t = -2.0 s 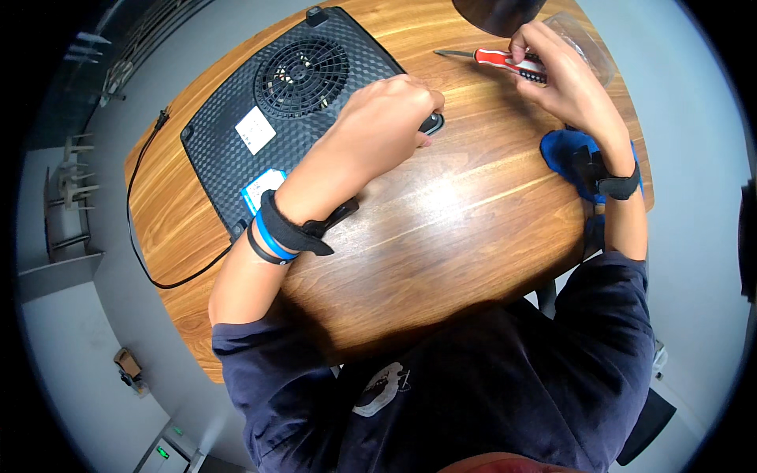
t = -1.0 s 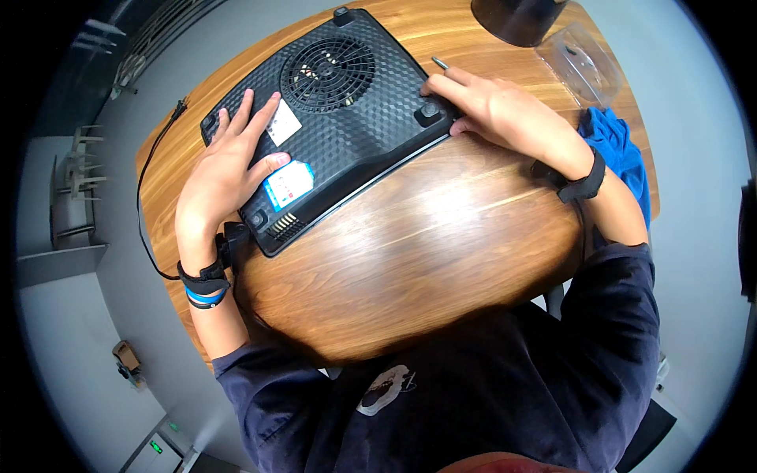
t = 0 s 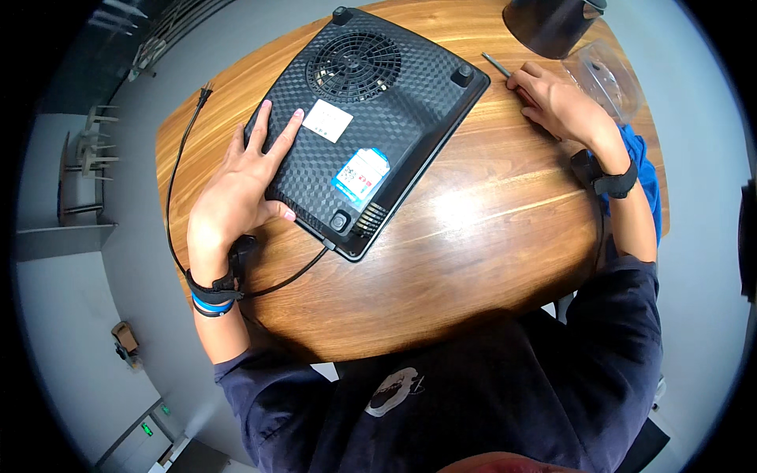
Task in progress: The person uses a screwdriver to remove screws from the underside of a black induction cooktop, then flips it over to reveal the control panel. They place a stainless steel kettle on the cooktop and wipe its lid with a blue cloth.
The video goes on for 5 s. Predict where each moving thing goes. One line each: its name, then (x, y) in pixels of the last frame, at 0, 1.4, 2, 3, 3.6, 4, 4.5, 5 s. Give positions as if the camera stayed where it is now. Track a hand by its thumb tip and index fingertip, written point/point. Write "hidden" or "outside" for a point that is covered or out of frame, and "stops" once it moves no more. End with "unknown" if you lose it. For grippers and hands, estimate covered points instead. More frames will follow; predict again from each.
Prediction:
black induction cooktop: (358, 127) (366, 90) (357, 77) (364, 94) (383, 96) (395, 101) (403, 103) (408, 106)
left hand: (282, 215)/(303, 113) (385, 187)/(326, 96) (367, 210)/(337, 110) (334, 187)/(399, 101) (404, 185)/(418, 100) (435, 190)/(430, 104) (446, 189)/(438, 103) (449, 189)/(442, 106)
right hand: (526, 105)/(512, 82) (487, 156)/(447, 59) (483, 95)/(445, 49) (508, 70)/(510, 52) (592, 83)/(589, 87) (614, 119)/(615, 108) (613, 139)/(608, 123) (624, 105)/(625, 106)

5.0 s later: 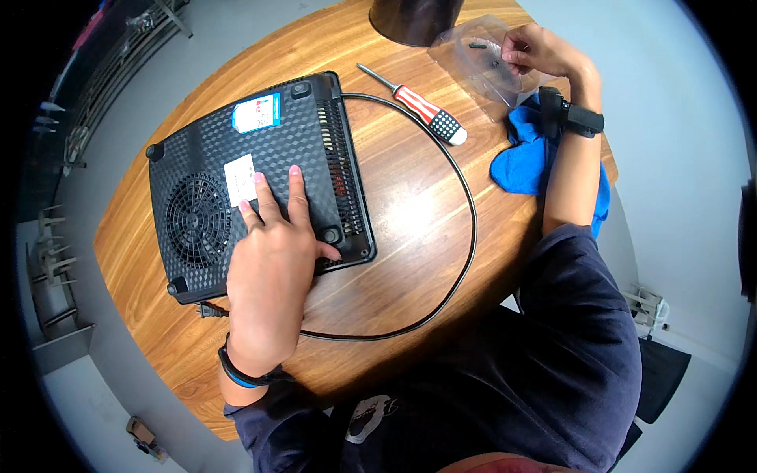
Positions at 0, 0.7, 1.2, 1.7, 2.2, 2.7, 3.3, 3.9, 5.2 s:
black induction cooktop: (257, 184) (262, 183) (263, 184) (258, 191) (242, 203) (242, 203) (242, 203) (242, 203) (246, 197)
stars-and-stripes screwdriver: (416, 104) (416, 104) (416, 104) (416, 104) (416, 104) (414, 102) (390, 123) (387, 125) (417, 74)
small metal screw: hidden (502, 63) (502, 62) (391, 110) (336, 182) (318, 165) (290, 154) (289, 155) (330, 87)
left hand: (325, 243)/(286, 169) (329, 242)/(292, 167) (329, 243)/(293, 166) (332, 224)/(302, 171) (323, 184)/(312, 183) (310, 175)/(299, 171) (282, 161)/(271, 167) (277, 164)/(268, 166) (337, 261)/(337, 191)
right hand: (506, 56)/(506, 56) (508, 62)/(506, 54) (509, 58)/(506, 55) (411, 102)/(402, 94) (349, 182)/(343, 166) (423, 110)/(416, 81) (417, 135)/(377, 104) (414, 134)/(375, 103) (427, 82)/(415, 55)

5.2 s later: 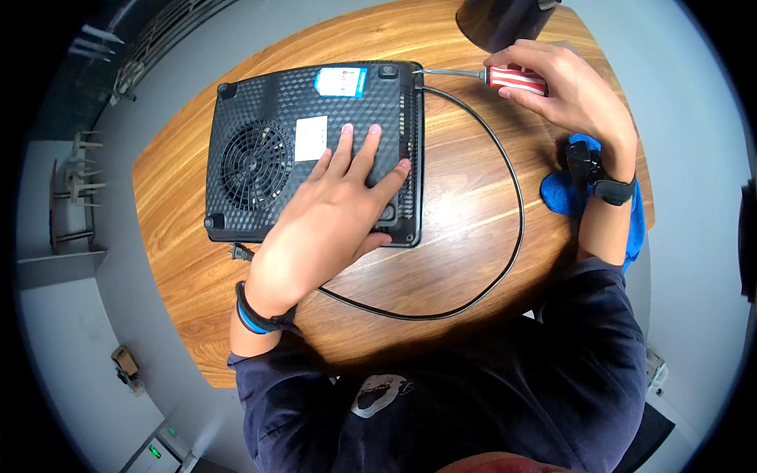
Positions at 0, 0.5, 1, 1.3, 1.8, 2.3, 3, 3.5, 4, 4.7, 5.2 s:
black induction cooktop: (313, 149) (294, 175) stops
stars-and-stripes screwdriver: (499, 78) (494, 100) (475, 118) (464, 116) (405, 109) (390, 111) (416, 93) (407, 108) (416, 104) (419, 104) (406, 105)
small metal screw: (416, 72) (420, 105) (405, 130) (402, 131) hidden hidden hidden hidden hidden hidden hidden
left hand: (384, 235)/(403, 166) (318, 268)/(335, 231) (318, 255)/(338, 190) (329, 241)/(346, 183) (336, 242)/(364, 169) (333, 237)/(355, 170) (332, 238)/(359, 168) (328, 242)/(366, 168) (388, 162)/(393, 141) stops
right hand: (504, 89)/(497, 63) (507, 110)/(494, 87) (498, 129)/(481, 105) (485, 117)/(476, 99) (425, 103)/(415, 80) (387, 89)/(398, 65) (414, 77)/(436, 38) (415, 111)/(424, 70) (432, 95)/(442, 65) (426, 101)/(439, 72) (396, 80)/(415, 59)

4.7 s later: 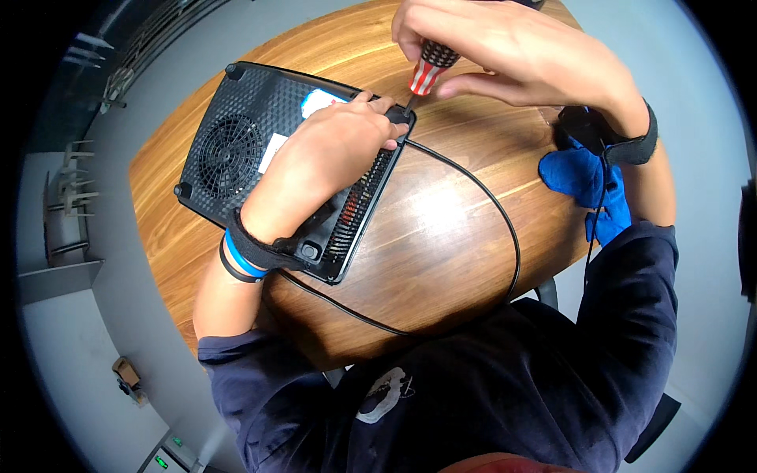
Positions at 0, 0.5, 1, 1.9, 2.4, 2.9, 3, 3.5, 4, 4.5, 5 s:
stars-and-stripes screwdriver: (428, 72) (416, 72) (418, 66) (437, 60) (440, 61) (452, 77) (452, 77) (454, 80) (473, 62) (469, 94) (462, 103)
left hand: (389, 143)/(397, 127) (388, 142)/(396, 127) (391, 144)/(399, 128) (385, 142)/(396, 128) (388, 141)/(397, 124) (386, 143)/(397, 124) (386, 144)/(397, 126) (385, 143)/(398, 127) (379, 147)/(400, 128) (308, 296)/(355, 214) (327, 274)/(366, 210)
right hand: (434, 72)/(443, 48) (405, 52)/(419, 38) (426, 70)/(437, 32) (427, 65)/(438, 27) (438, 72)/(444, 33) (431, 70)/(484, 49) (432, 61)/(489, 50) (438, 59)/(493, 49) (480, 60)/(504, 45) (479, 116)/(487, 89) (484, 119)/(484, 97)

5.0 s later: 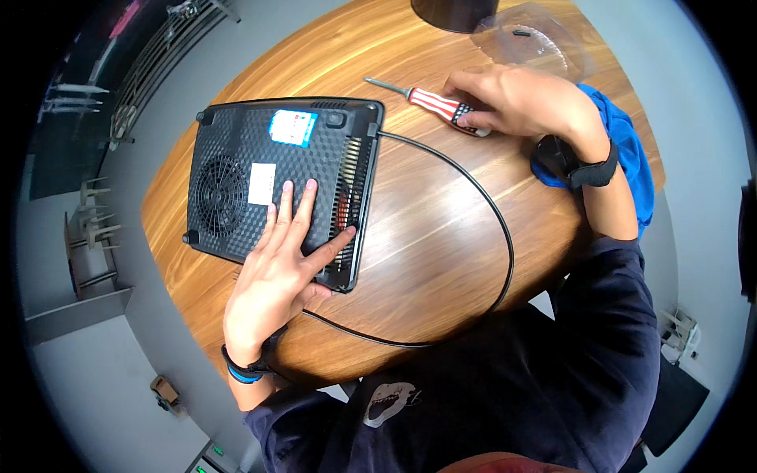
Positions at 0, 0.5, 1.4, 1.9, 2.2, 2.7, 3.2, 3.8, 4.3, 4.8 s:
black induction cooktop: (282, 189) (286, 182) (292, 181) stops
left hand: (324, 296)/(351, 231) (343, 270)/(370, 204) (374, 232)/(376, 172) (380, 224)/(377, 167) (379, 225)/(376, 168) (373, 226)/(377, 169) stops
right hand: (466, 115)/(463, 90) (534, 71)/(521, 61) (507, 91)/(503, 86) (515, 98)/(504, 94) (510, 97)/(503, 94) (512, 89)/(508, 83) (516, 103)/(512, 94) (510, 83)/(503, 77) (510, 82)/(503, 79) (510, 88)/(505, 83)

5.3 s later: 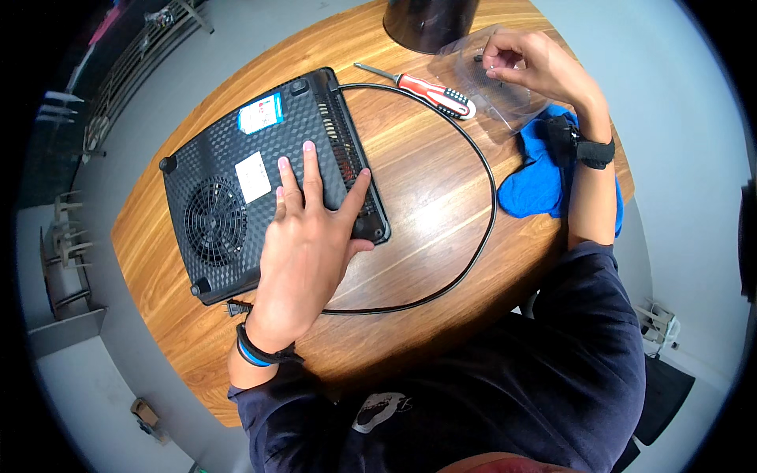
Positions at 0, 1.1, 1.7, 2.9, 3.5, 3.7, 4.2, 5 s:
stars-and-stripes screwdriver: (420, 89) (420, 89) (421, 88) (434, 123) (431, 125) (431, 124) (436, 123) (454, 132)
small metal screw: (490, 72) (403, 156) (368, 147) (352, 148) (352, 151) (352, 151) (349, 152) (377, 170)
left hand: (362, 241)/(365, 173) (394, 161)/(389, 147) (361, 154)/(354, 149) (341, 155)/(337, 150) (345, 157)/(339, 152) (345, 157)/(338, 151) (345, 158)/(340, 145) (339, 213)/(335, 175)
right hand: (491, 71)/(493, 64) (414, 159)/(414, 140) (431, 109)/(430, 82) (457, 128)/(438, 111) (451, 131)/(435, 112) (451, 131)/(434, 112) (450, 130)/(434, 111) (470, 142)/(456, 117)

